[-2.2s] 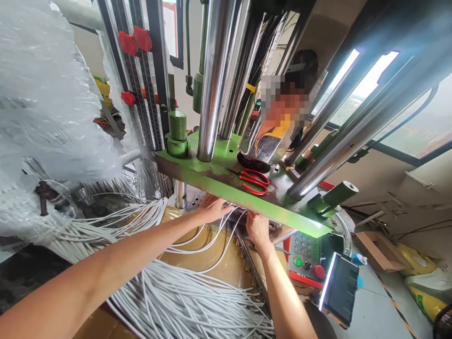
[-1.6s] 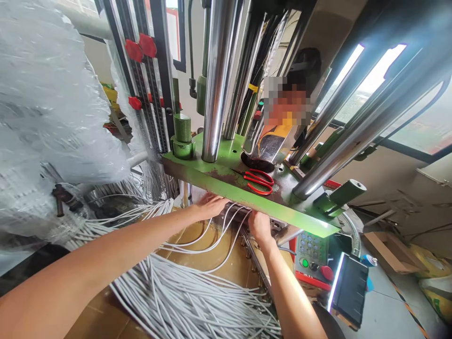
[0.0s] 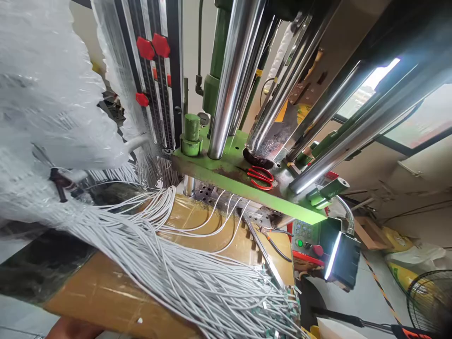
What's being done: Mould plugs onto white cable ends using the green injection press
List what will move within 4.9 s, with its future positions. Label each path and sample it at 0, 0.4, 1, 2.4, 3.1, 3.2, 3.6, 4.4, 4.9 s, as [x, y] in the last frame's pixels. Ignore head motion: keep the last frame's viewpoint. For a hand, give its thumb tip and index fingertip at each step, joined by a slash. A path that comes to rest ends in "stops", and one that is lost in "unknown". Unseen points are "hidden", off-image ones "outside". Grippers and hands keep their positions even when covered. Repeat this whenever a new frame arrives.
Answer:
long metal connector jig bar: [265, 254] [265, 254] [265, 254] [265, 254] [265, 254] [265, 254] [265, 254] [263, 239] [265, 252]
small bunch of white cables: hidden hidden hidden [218, 258] [225, 317] [224, 323] [220, 308] [203, 284] [218, 296]

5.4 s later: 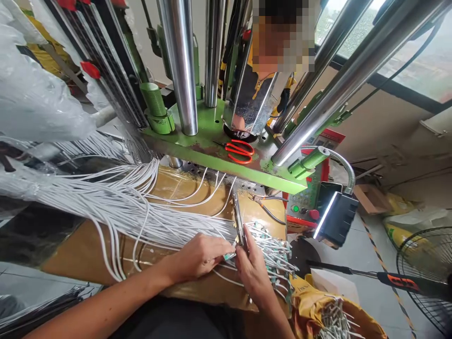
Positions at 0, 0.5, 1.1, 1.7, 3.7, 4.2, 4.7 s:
long metal connector jig bar: [239, 226] [240, 224] [240, 224] [241, 223] hidden [248, 227] [247, 234]
small bunch of white cables: [213, 192] [213, 192] [213, 192] [213, 192] [213, 192] [213, 192] [209, 169]
small bunch of white cables: [220, 254] [220, 251] [211, 237] [214, 236] [217, 232] [217, 230] [215, 236]
left hand: [222, 255]/[236, 256] [227, 250]/[237, 253] [225, 231]/[227, 231] [224, 229]/[236, 229] [235, 210]/[241, 212] [234, 207]/[239, 208] [235, 194]/[241, 175]

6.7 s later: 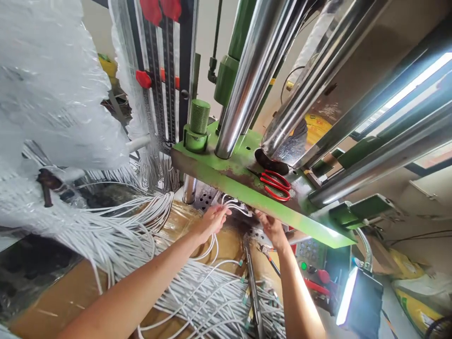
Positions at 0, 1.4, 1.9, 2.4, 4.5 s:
long metal connector jig bar: [253, 287] [264, 337] [260, 306] [258, 284] hidden
long metal connector jig bar: [256, 215] [273, 288] stops
small bunch of white cables: [225, 209] [238, 303] [167, 204] [159, 205] hidden
small bunch of white cables: [219, 284] [219, 284] [219, 284] [216, 285] [228, 218]
left hand: [232, 204]/[231, 214] [238, 306]/[222, 323] [139, 156]/[151, 160] [170, 173]/[171, 169] [233, 201]/[231, 207]
right hand: [256, 210]/[258, 210] [276, 312]/[267, 317] unknown

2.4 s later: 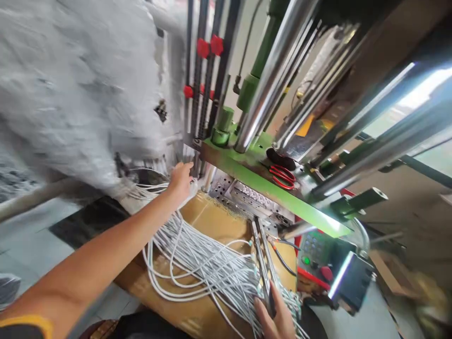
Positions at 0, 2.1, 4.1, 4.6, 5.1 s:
small bunch of white cables: [226, 264] [238, 210] [229, 217] stops
left hand: [197, 165]/[196, 163] [245, 196]/[243, 201] unknown

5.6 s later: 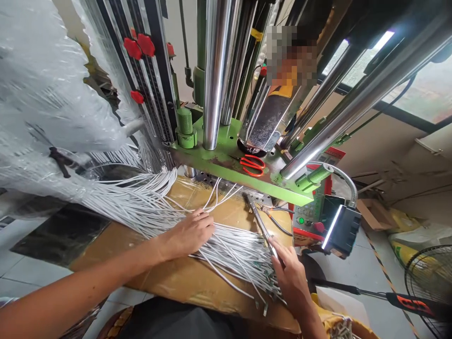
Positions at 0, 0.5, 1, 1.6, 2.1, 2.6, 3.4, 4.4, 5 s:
long metal connector jig bar: [263, 229] [256, 216] [257, 219] [257, 219] [252, 213] [247, 217] [235, 227] stops
small bunch of white cables: [212, 233] [222, 220] [217, 258] [217, 276] [204, 248] [214, 245] [221, 260] [217, 248] [214, 241]
left hand: [210, 231]/[211, 234] [218, 219]/[213, 224] [197, 263]/[195, 271] [223, 285]/[220, 293] [220, 256]/[212, 255] [225, 253]/[224, 258] [221, 260]/[233, 261] [218, 246]/[231, 245] [226, 226]/[224, 218]
right hand: [275, 252]/[269, 237] [270, 223]/[266, 214] [256, 254]/[248, 244] [231, 271]/[227, 243] [275, 229]/[269, 223] unknown

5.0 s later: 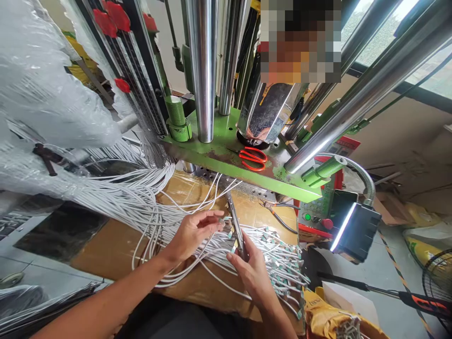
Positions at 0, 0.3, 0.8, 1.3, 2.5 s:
small bunch of white cables: [212, 241] [213, 240] [213, 238] [213, 236] [215, 231]
left hand: [224, 226]/[223, 217] [222, 224]/[229, 223] [218, 223]/[231, 224] [221, 212]/[228, 209] [227, 217]/[233, 220]
right hand: [228, 252]/[234, 229] [228, 252]/[234, 230] [229, 253]/[233, 233] [240, 254]/[245, 233] [240, 255]/[244, 236]

